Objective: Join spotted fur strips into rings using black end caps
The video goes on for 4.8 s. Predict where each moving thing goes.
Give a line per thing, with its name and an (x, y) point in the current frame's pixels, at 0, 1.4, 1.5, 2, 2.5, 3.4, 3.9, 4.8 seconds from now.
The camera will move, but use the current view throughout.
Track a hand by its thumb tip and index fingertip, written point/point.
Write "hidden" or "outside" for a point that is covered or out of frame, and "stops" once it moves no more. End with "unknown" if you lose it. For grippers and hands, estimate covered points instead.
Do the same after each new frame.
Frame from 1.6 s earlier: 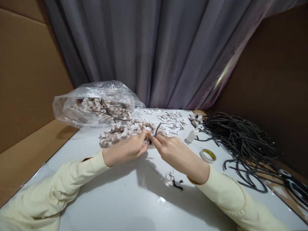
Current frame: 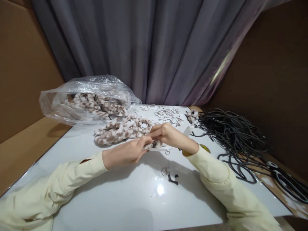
spotted fur ring: (154, 146) (141, 142) (141, 143) (136, 146) (144, 145) (139, 158) (142, 163) (143, 164)
black cord: (154, 143) (148, 132) (148, 133) (149, 143) (148, 146) (152, 145) (152, 147) (150, 152)
left hand: (146, 150)/(152, 142) (146, 135)/(145, 130) (146, 136)/(144, 131) (144, 134)/(143, 131) (144, 149)/(147, 146) (150, 146)/(154, 143) (152, 145)/(153, 148) (153, 148)/(150, 153)
right hand: (154, 136)/(148, 143) (150, 137)/(150, 149) (150, 138)/(151, 151) (146, 143)/(153, 151) (161, 148)/(159, 152) (159, 139)/(154, 141) (154, 150)/(150, 145) (155, 154)/(149, 149)

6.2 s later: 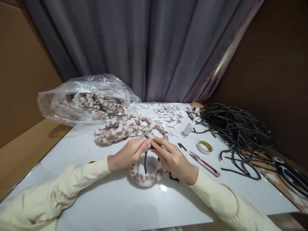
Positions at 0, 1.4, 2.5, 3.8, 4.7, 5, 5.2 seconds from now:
spotted fur ring: (146, 167) (145, 171) (146, 169) (143, 170) (147, 179) (148, 170) (150, 169)
black cord: (146, 157) (158, 145) (152, 149) (150, 149) (155, 151) (154, 154) (152, 154)
left hand: (149, 142)/(144, 150) (152, 158)/(148, 163) (148, 148)/(150, 151) (149, 143)/(145, 153) (154, 158)/(148, 161) (151, 158)/(146, 162) (148, 161)/(143, 164)
right hand: (155, 150)/(150, 143) (153, 145)/(155, 149) (155, 153)/(152, 145) (151, 169)/(151, 171) (156, 147)/(157, 151) (153, 148)/(157, 150) (150, 154)/(153, 154)

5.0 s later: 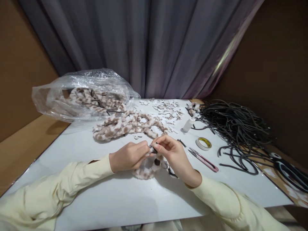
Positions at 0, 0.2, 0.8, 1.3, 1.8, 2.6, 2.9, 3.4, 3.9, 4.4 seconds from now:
spotted fur ring: (147, 166) (150, 165) (152, 155) (152, 153) (151, 150) (154, 151) (151, 148) (142, 148) (144, 151) (140, 157)
black cord: (154, 150) (151, 150) (156, 148) (155, 148) (156, 147) (157, 149) (157, 150) (159, 155) (156, 153) (149, 145)
left hand: (150, 155)/(145, 159) (147, 157)/(143, 161) (153, 150)/(148, 159) (149, 152)/(149, 156) (146, 153)/(150, 154) (151, 152)/(149, 158) (151, 157)/(150, 160) (148, 165)/(153, 157) (147, 162)/(152, 157) (146, 142)/(139, 146)
right hand: (153, 144)/(156, 146) (150, 150)/(152, 150) (159, 149)/(155, 147) (156, 150)/(155, 147) (153, 149)/(152, 146) (157, 150)/(160, 138) (158, 149)/(159, 141) (167, 152)/(164, 150) (162, 152)/(157, 148) (148, 158)/(148, 143)

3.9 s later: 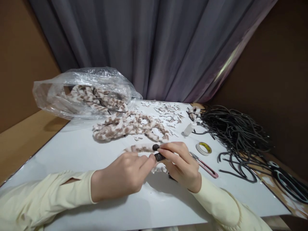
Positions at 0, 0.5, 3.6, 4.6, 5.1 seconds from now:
spotted fur ring: (147, 154) (141, 160) (131, 161) (132, 167) (135, 161)
black cord: (159, 157) (151, 148) (142, 163) (168, 137) (159, 137)
left hand: (150, 165)/(154, 161) (148, 144)/(140, 149) (145, 143)/(146, 143) (149, 149)/(142, 154) (149, 143)/(149, 150)
right hand: (165, 156)/(160, 152) (149, 161)/(150, 145) (157, 156)/(155, 161) (180, 113)/(182, 113) (155, 139)/(153, 143)

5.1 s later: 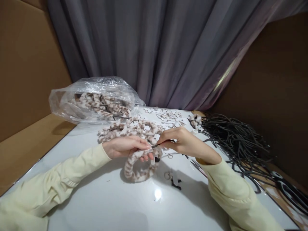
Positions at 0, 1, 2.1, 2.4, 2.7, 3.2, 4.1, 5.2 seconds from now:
spotted fur ring: (141, 165) (142, 161) (140, 161) (141, 161) (144, 158) (155, 154) (143, 157) (145, 156)
black cord: (163, 143) (160, 146) (156, 152) (155, 147) (156, 146) (166, 153) (148, 141) (153, 147)
left hand: (154, 148)/(154, 155) (155, 146)/(158, 150) (157, 152)/(154, 152) (156, 150)/(152, 152) (152, 149)/(150, 151) (152, 157)/(161, 155) unknown
right hand: (160, 144)/(157, 148) (160, 146)/(156, 150) (157, 148)/(154, 154) (158, 146)/(153, 149) (165, 140)/(158, 147) (158, 142)/(153, 149) (149, 143)/(154, 153) (158, 145)/(160, 149)

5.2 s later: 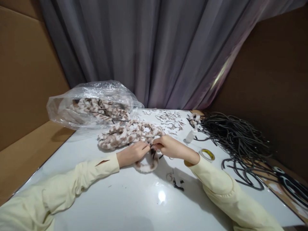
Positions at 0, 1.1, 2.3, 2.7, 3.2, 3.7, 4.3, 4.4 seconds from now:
spotted fur ring: (146, 159) (147, 171) (146, 151) (148, 140) (149, 141) (151, 144) (153, 160) (154, 160)
black cord: (153, 150) (155, 145) (149, 140) (149, 141) (150, 144) (151, 147) (160, 152) (161, 154)
left hand: (147, 151)/(149, 154) (149, 160)/(158, 157) (148, 140)/(147, 140) (142, 144)/(148, 139) (144, 148)/(151, 144) (146, 149)/(150, 146) (153, 157)/(155, 159) (152, 157)/(155, 158)
right hand: (158, 147)/(160, 151) (159, 142)/(155, 143) (149, 144)/(149, 152) (150, 145)/(157, 153) (152, 146)/(157, 154) (161, 155)/(161, 160) (166, 146)/(160, 153) (165, 147)/(159, 155)

